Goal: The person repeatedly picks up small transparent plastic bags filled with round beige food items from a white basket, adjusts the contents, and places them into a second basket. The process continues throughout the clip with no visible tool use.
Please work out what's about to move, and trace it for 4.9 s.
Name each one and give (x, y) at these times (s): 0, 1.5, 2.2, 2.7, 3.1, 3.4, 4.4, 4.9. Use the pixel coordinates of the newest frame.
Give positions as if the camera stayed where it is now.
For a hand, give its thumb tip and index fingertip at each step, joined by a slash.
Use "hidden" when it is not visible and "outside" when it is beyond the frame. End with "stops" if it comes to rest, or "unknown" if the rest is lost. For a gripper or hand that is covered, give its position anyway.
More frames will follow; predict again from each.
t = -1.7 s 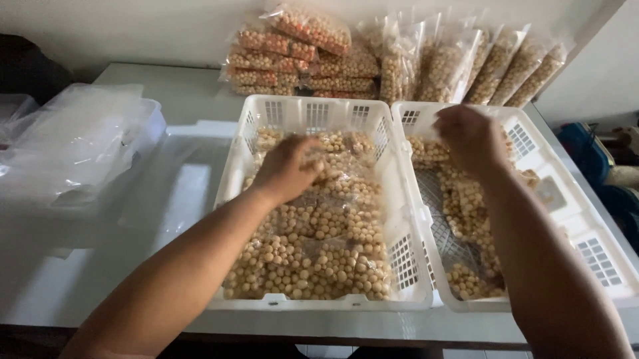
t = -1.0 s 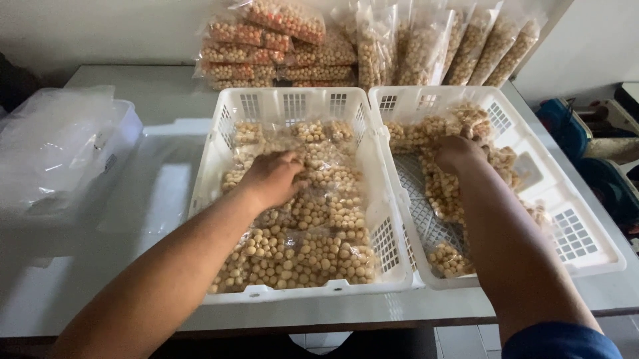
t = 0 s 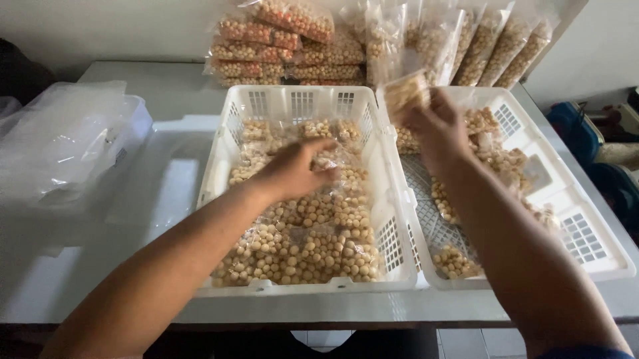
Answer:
small clear bag of beige balls: (405, 95) (340, 144) (339, 143) (333, 176) (335, 175) (335, 175) hidden hidden
small clear bag of beige balls: hidden (435, 134) (435, 134) (435, 134) (435, 134) (437, 133) (346, 134) (346, 140)
left hand: (340, 175)/(338, 152) (340, 157)/(334, 155) (341, 146)/(330, 135) (342, 193)/(335, 184) (344, 187)/(338, 160) (341, 187)/(337, 160) (352, 150)/(346, 142) (357, 152)/(352, 154)
right hand: (406, 105)/(406, 93) (349, 159)/(356, 159) (358, 151)/(364, 116) (469, 110)/(463, 104) (432, 159)/(429, 145) (433, 146)/(433, 127) (353, 142)/(355, 143) (353, 144)/(358, 148)

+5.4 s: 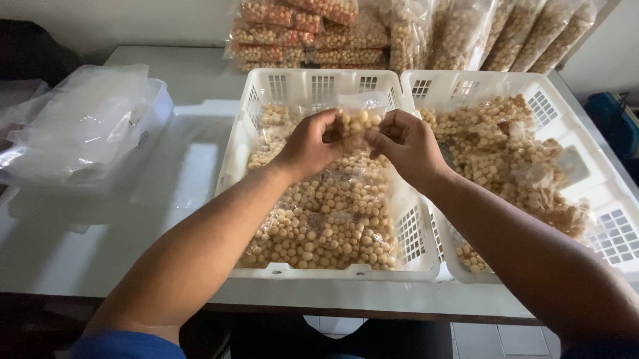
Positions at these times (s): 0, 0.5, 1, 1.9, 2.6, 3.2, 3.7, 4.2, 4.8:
small clear bag of beige balls: (359, 121) (304, 93) (292, 136) hidden hidden hidden hidden hidden hidden
small clear bag of beige balls: hidden hidden (510, 117) (449, 95) (363, 119) (359, 122) stops
left hand: (364, 140)/(354, 129) (296, 104)/(296, 88) (275, 145)/(284, 144) (324, 143)/(325, 128) (365, 136)/(353, 144) (367, 139)/(354, 133) (365, 140)/(348, 140) (352, 129)/(347, 123) (365, 143)/(357, 123)
right hand: (367, 135)/(376, 131) (421, 109)/(415, 94) (516, 104)/(507, 110) (446, 101)/(467, 74) (376, 128)/(384, 132) (361, 144)/(366, 139) (364, 135)/(368, 130) (362, 143)/(374, 137) (364, 137)/(373, 132)

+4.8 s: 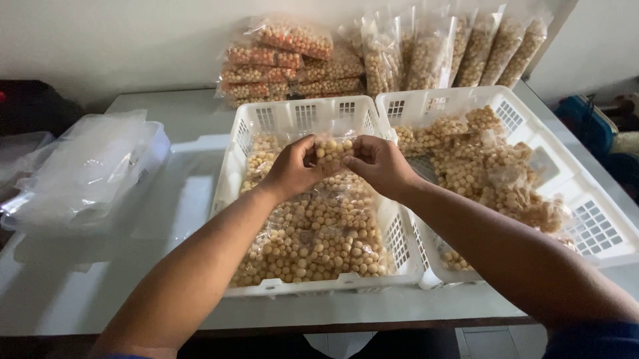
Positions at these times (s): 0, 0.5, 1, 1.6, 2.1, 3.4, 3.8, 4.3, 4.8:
small clear bag of beige balls: (333, 148) (331, 147) (330, 149) (331, 150) (330, 152) (338, 178) (334, 178) (334, 178) hidden
small clear bag of beige balls: hidden hidden hidden hidden hidden hidden (464, 160) (423, 126) (341, 149)
left hand: (341, 164)/(333, 147) (338, 163)/(329, 155) (338, 166)/(331, 150) (340, 164)/(332, 151) (339, 169)/(331, 149) (331, 204)/(352, 178) (349, 196)/(348, 166) (350, 187)/(349, 164) (339, 159)/(337, 148)
right hand: (342, 159)/(350, 154) (343, 163)/(351, 162) (339, 162)/(346, 156) (339, 163)/(347, 156) (343, 166)/(348, 155) (465, 137)/(465, 142) (456, 186)/(464, 174) (415, 125)/(435, 130) (348, 156)/(350, 143)

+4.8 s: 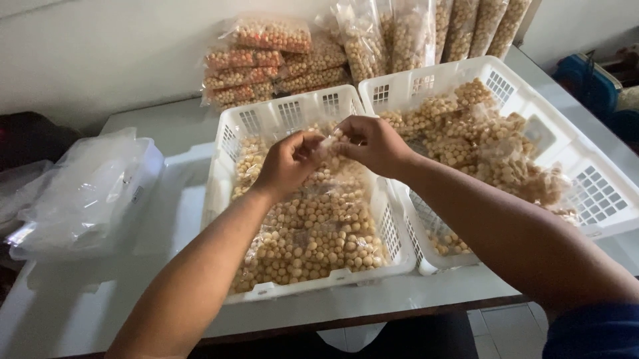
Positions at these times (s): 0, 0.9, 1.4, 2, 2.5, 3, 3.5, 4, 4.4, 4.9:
small clear bag of beige balls: (327, 143) (325, 138) (324, 139) (322, 146) (319, 149) (327, 141) (326, 149) (329, 142) (329, 141) (263, 134)
left hand: (326, 154)/(323, 142) (327, 151)/(319, 144) (327, 148)/(321, 150) (330, 154)/(326, 141) (323, 148)/(323, 135) (331, 155)/(328, 144) (324, 157)/(326, 144) (336, 158)/(328, 152) (328, 152)/(324, 142) (270, 137)/(262, 131)
right hand: (335, 149)/(336, 135) (333, 152)/(335, 146) (338, 152)/(347, 149) (331, 166)/(331, 145) (333, 160)/(336, 149) (346, 145)/(344, 147) (340, 156)/(338, 146) (338, 151)/(335, 139) (342, 150)/(339, 140) (335, 155)/(334, 126)

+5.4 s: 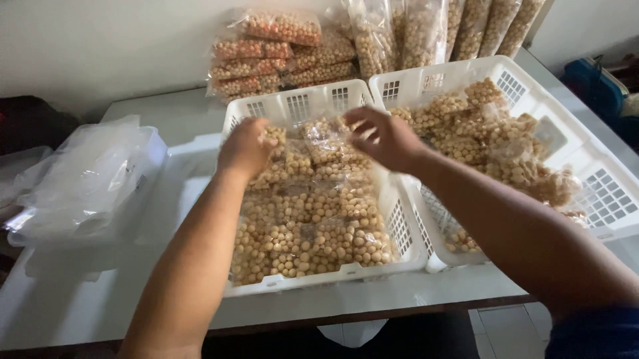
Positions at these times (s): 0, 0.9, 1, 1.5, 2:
small clear bag of beige balls: hidden (552, 141) (554, 139) (412, 93) (319, 150)
left hand: (276, 144)/(268, 127) (296, 167)/(291, 149) (295, 169)/(291, 149) (303, 165)/(307, 140) (328, 170)/(326, 162)
right hand: (352, 143)/(345, 121) (500, 135)/(538, 111) (501, 134)/(533, 116) (411, 105)/(418, 96) (336, 156)/(336, 141)

